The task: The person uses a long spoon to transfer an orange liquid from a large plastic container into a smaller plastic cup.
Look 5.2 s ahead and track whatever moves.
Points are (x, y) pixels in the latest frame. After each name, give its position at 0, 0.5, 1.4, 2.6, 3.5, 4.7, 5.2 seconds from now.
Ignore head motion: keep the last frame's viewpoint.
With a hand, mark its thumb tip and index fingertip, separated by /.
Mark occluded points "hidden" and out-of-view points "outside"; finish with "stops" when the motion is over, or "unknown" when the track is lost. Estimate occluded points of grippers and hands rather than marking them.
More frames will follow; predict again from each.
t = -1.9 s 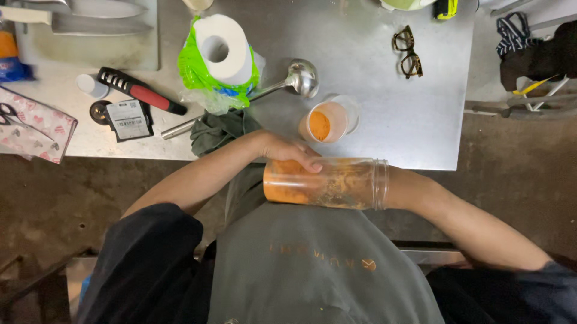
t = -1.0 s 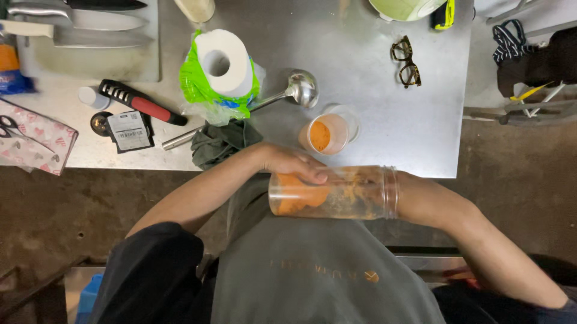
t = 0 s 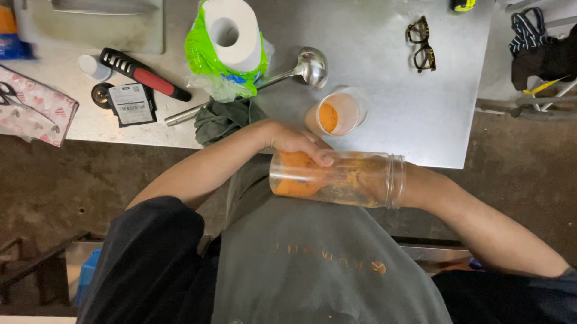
large clear plastic jar with orange contents: (336, 178) (338, 176) (340, 169) (333, 168) (315, 144) (317, 122) (312, 142)
long metal spoon: hidden hidden hidden (337, 165) (334, 138) (361, 123) (342, 141)
left hand: (330, 163)/(336, 164) (331, 163)/(338, 160) (330, 158)/(343, 152) (322, 160)/(340, 157) (302, 121)/(311, 138) (295, 160)/(306, 92) (293, 145)/(315, 122)
right hand: (350, 182)/(345, 177) (357, 186)/(345, 172) (363, 178)/(360, 161) (378, 193)/(361, 172) (375, 137)/(372, 134) (390, 117)/(393, 104) (387, 147)/(384, 137)

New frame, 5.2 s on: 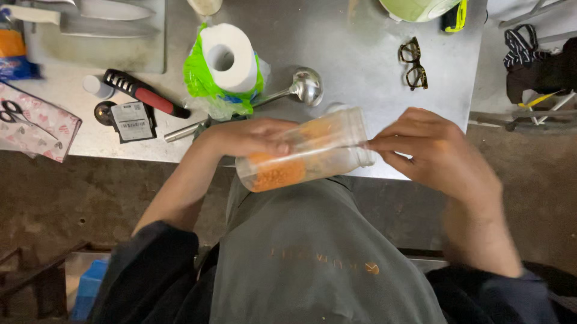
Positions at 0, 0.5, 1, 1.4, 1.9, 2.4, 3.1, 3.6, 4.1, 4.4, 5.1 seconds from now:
large clear plastic jar with orange contents: (305, 150) (319, 167) (323, 176) (320, 176) (323, 179) (325, 177) (339, 168) (330, 172) (321, 171) stops
long metal spoon: (332, 148) (319, 160) (315, 165) hidden hidden hidden (346, 166) (335, 170) (325, 164) (323, 158) (316, 161)
left hand: (286, 154)/(309, 132) (299, 154)/(320, 158) (309, 155)/(322, 169) (306, 162)/(318, 167) (311, 164)/(323, 171) (312, 165)/(323, 168) (327, 134)/(338, 178) (323, 134)/(325, 191) (321, 140)/(323, 183) (315, 138)/(319, 172) (314, 145)/(317, 157)
right hand: (374, 154)/(370, 144) (377, 175)/(363, 165) (364, 179)/(347, 171) (370, 183)/(361, 177) (353, 185)/(351, 185) (350, 185)/(344, 178) (383, 185)/(365, 171) (385, 180)/(367, 173) (364, 182)/(353, 175) (364, 175)/(342, 162) (352, 189)/(328, 180)

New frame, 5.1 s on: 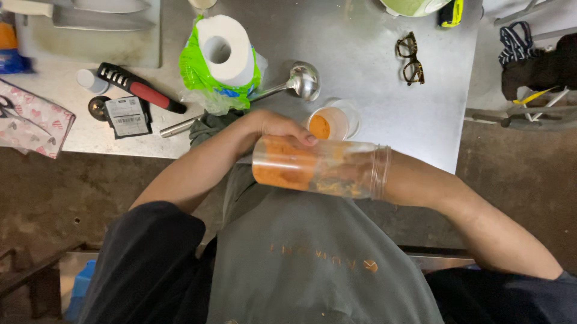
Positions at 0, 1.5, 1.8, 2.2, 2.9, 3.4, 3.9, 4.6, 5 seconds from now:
large clear plastic jar with orange contents: (321, 167) (329, 160) (319, 177) (313, 177) (331, 136) (330, 137) (327, 134) (322, 137) (323, 131)
long metal spoon: (316, 159) (327, 149) (324, 170) (324, 169) (337, 125) (336, 128) (334, 124) (322, 139) (327, 126)
left hand: (313, 143)/(316, 155) (306, 124)/(330, 169) (302, 161)/(315, 169) (291, 176)/(293, 156) (276, 111)/(285, 95) (278, 96)/(290, 105) (277, 96)/(287, 101) (276, 97)/(287, 111) (275, 99)/(289, 110)
right hand: (352, 188)/(328, 178) (374, 155)/(351, 142) (364, 182)/(346, 173) (353, 183)/(346, 172) (374, 136)/(366, 127) (358, 153)/(343, 146) (361, 148)/(352, 145) (351, 155)/(339, 151) (357, 147)/(348, 134)

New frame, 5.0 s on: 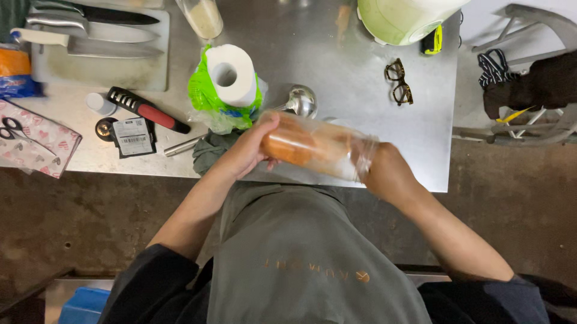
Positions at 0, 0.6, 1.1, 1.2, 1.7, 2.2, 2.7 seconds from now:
large clear plastic jar with orange contents: (319, 147) (317, 163) (317, 168) (318, 167) (319, 161) (318, 163) (320, 155)
long metal spoon: (323, 142) (321, 165) (321, 171) (323, 163) (322, 147) (322, 149) (318, 150)
left hand: (274, 117)/(287, 127) (278, 125)/(291, 157) (283, 132)/(293, 174) (282, 134)/(293, 175) (281, 128)/(292, 170) (282, 135)/(296, 175) (276, 120)/(287, 139)
right hand: (352, 161)/(343, 150) (359, 163)/(338, 153) (358, 171)/(356, 168) (356, 182)/(356, 180) (355, 164)/(350, 164) (362, 168)/(344, 161) (353, 161)/(361, 161)

